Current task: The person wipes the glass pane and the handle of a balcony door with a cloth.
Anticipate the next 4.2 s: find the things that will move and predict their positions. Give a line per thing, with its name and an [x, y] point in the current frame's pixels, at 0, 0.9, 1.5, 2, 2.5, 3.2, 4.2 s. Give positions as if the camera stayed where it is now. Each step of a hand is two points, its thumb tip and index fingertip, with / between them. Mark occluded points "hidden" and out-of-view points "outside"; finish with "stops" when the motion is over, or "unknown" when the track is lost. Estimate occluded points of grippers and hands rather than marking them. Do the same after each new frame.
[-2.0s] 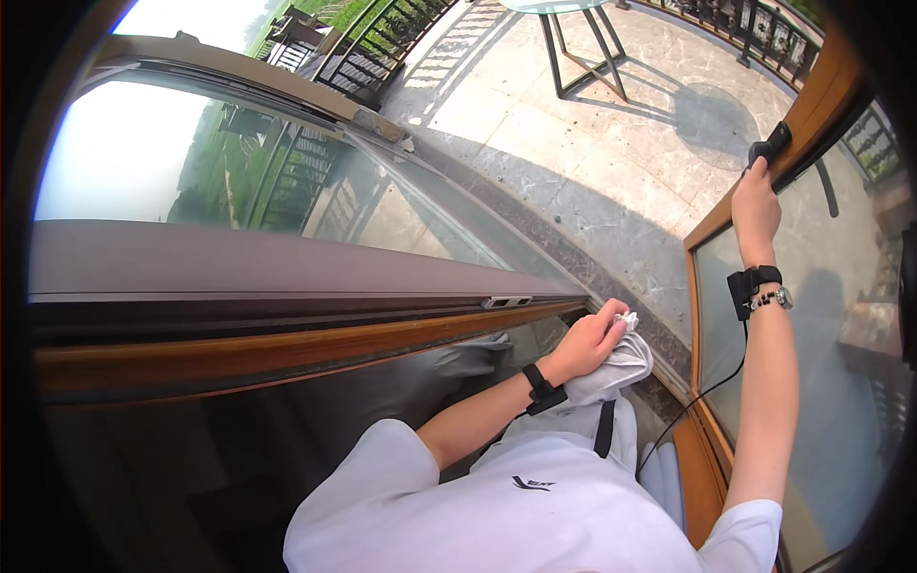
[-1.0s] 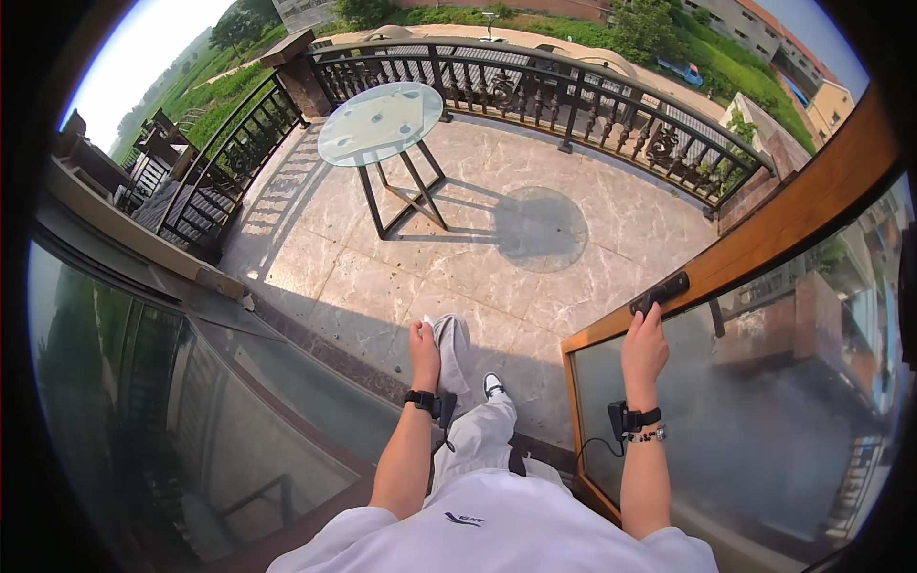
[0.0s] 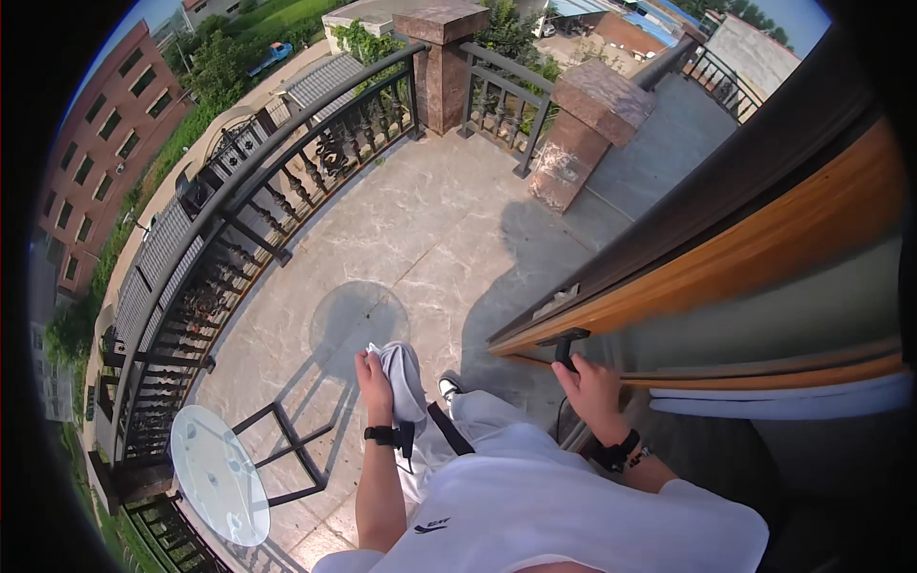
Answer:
light grey cloth: [403, 378] [425, 327] [463, 328] [540, 317] [663, 283] [749, 407] [829, 371]
glass balcony door: [745, 294] [734, 505] [706, 478] [711, 492] [727, 527] [813, 486] [813, 486]
crumpled white tissue: [371, 350] [430, 283] [481, 289] [561, 283] [681, 253] [782, 336] [828, 360]
left hand: [370, 348]/[375, 351] [435, 279]/[437, 284] [484, 287]/[486, 289] [565, 280]/[563, 282] [684, 252]/[682, 254] [779, 336]/[788, 337] [825, 369]/[837, 374]
right hand: [556, 361]/[576, 368] [558, 539]/[569, 538] [611, 532]/[632, 533] [614, 556]/[627, 556] [618, 567]/outside [757, 407]/[759, 412] [749, 557]/[751, 571]

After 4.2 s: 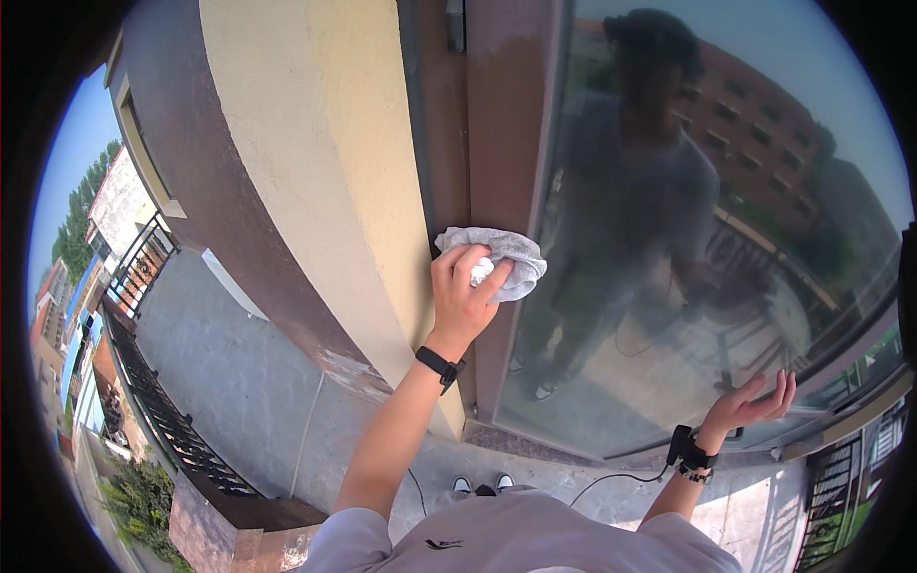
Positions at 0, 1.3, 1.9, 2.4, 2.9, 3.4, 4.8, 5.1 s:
light grey cloth: [502, 262] [528, 133] [487, 168] [496, 145] [479, 66] [481, 8] outside outside
crumpled white tissue: [481, 269] [481, 116] [449, 160] [482, 152] [457, 68] outside hidden outside
left hand: [492, 265]/[510, 249] [525, 148]/[529, 105] [473, 187]/[488, 144] [502, 183]/[504, 139] [492, 81]/[487, 46] [492, 19]/outside unknown
right hand: [763, 373]/[781, 367] [600, 377]/[599, 367] [542, 306]/[527, 280] [544, 202]/[515, 165] [500, 100]/[461, 37] [504, 42]/outside unknown

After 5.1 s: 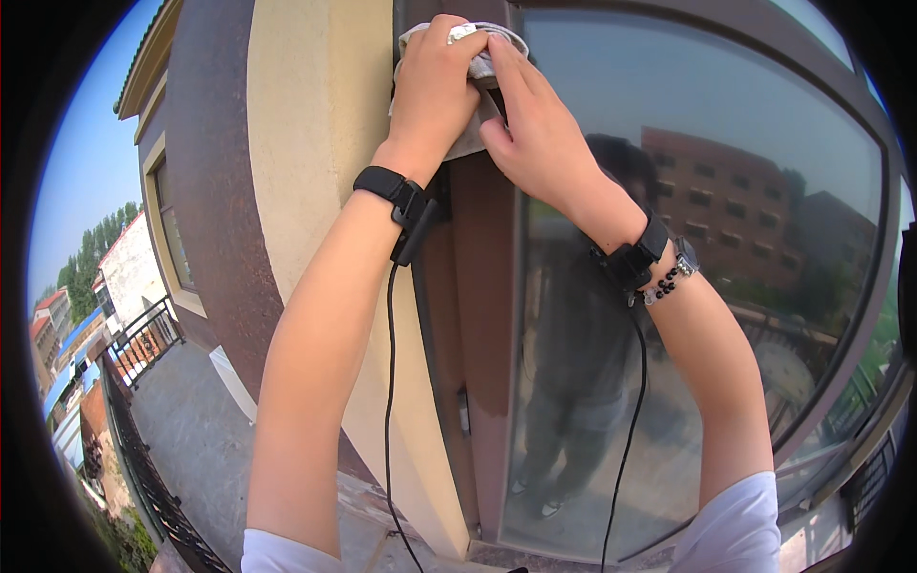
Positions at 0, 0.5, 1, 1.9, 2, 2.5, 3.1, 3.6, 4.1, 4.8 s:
light grey cloth: [470, 69] [471, 296] [471, 329] [479, 321] [474, 307] [479, 404] [485, 445] [484, 449] [480, 391] [493, 389]
crumpled white tissue: [461, 34] [471, 305] [465, 331] [478, 333] [473, 308] [481, 418] [475, 452] [479, 452] [469, 402] [501, 401]
left hand: [467, 67]/[490, 43] [471, 318]/[487, 299] [483, 337]/[485, 314] [500, 346]/[504, 336] [498, 331]/[501, 321] [499, 422]/[505, 415] [496, 456]/[497, 446] [494, 454]/[496, 445] [501, 408]/[492, 401] [516, 411]/[509, 405]
right hand: [498, 113]/[501, 44] [497, 361]/[490, 304] [505, 370]/[486, 320] [513, 383]/[501, 343] [511, 369]/[500, 329] [509, 446]/[501, 424] [504, 468]/[497, 452] [504, 467]/[494, 453] [501, 427]/[490, 409] [523, 424]/[514, 404]

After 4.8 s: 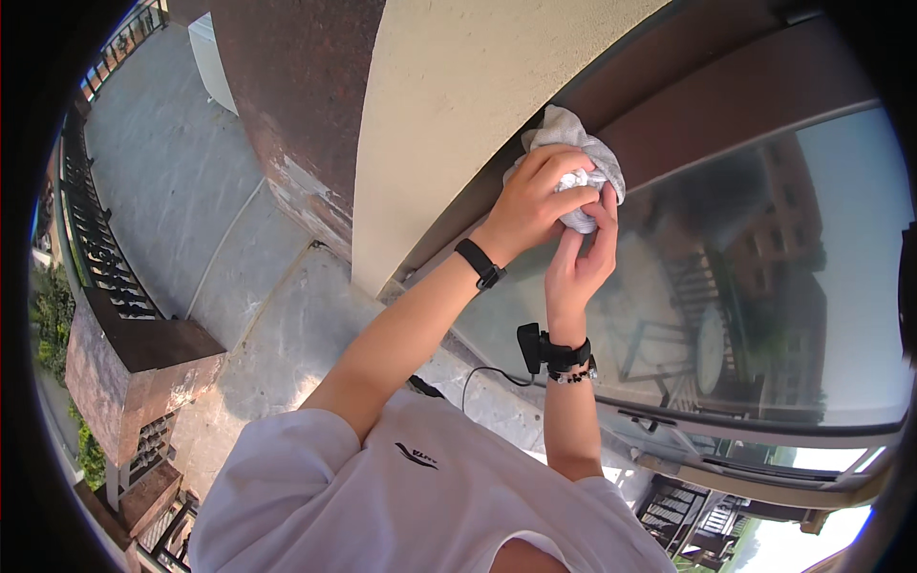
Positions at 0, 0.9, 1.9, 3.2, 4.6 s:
light grey cloth: [573, 160] [479, 235] [488, 207] [466, 240] [456, 245]
crumpled white tissue: [575, 180] [468, 240] [482, 216] [455, 240] [450, 249]
left hand: [579, 202]/[585, 195] [476, 254]/[482, 241] [493, 233]/[495, 228] [466, 255]/[473, 245] [458, 261]/[460, 258]
right hand: [577, 221]/[586, 195] [479, 263]/[475, 245] [484, 249]/[489, 233] [468, 267]/[475, 252] [448, 273]/[456, 263]

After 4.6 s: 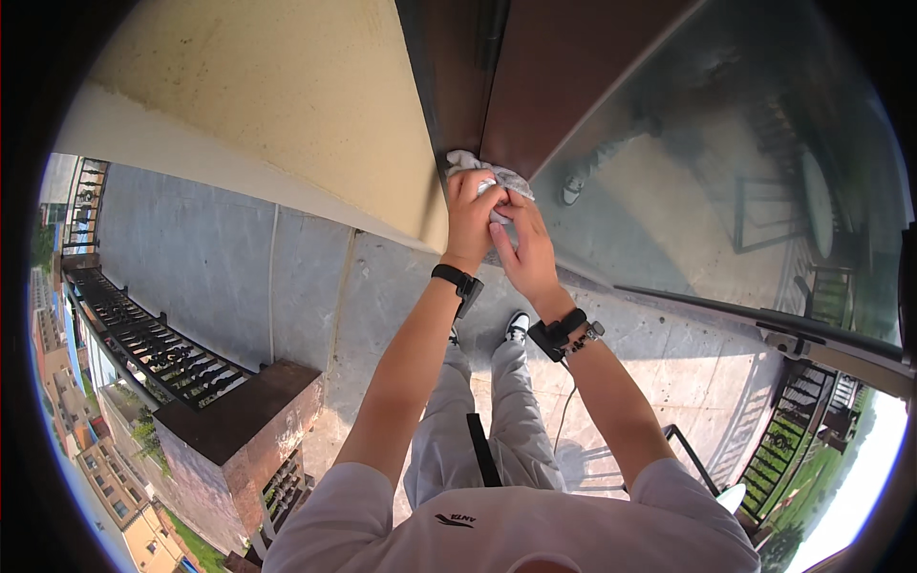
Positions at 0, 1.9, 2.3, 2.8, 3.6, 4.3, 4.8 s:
light grey cloth: [490, 180] [505, 187] [495, 211] [527, 100] outside hidden hidden
crumpled white tissue: [484, 188] [506, 206] [494, 215] [518, 108] outside hidden hidden
left hand: [503, 198]/[503, 194] [539, 214]/[534, 209] [511, 222]/[512, 214] [569, 130]/[559, 111] outside unknown
right hand: [494, 222]/[499, 204] [511, 238]/[522, 212] [502, 239]/[510, 221] [546, 168]/[561, 133] [650, 5]/outside unknown

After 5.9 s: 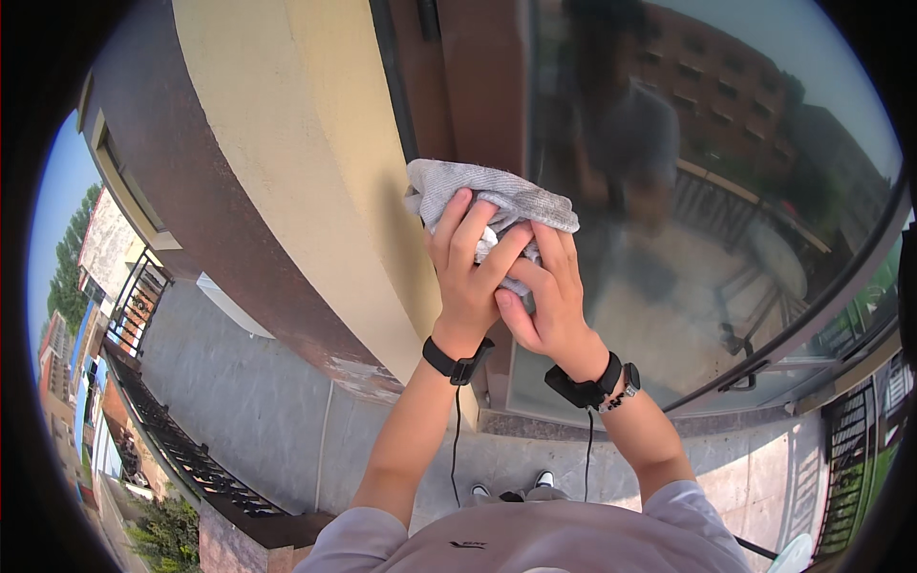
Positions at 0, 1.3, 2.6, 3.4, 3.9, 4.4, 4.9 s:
light grey cloth: [491, 208] [489, 315] [473, 371] [482, 388] [479, 375] [476, 358] [475, 373]
crumpled white tissue: [486, 244] [489, 329] [467, 374] [476, 393] [471, 382] [463, 358] [465, 374]
left hand: [523, 243]/[528, 224] [505, 337]/[505, 319] [478, 379]/[477, 369] [486, 401]/[492, 391] [486, 387]/[488, 382] [479, 370]/[477, 360] [472, 386]/[479, 379]
right hand: [492, 279]/[504, 245] [498, 351]/[503, 336] [479, 392]/[480, 384] [488, 409]/[489, 400] [481, 399]/[484, 389] [476, 385]/[477, 374] [477, 397]/[479, 386]

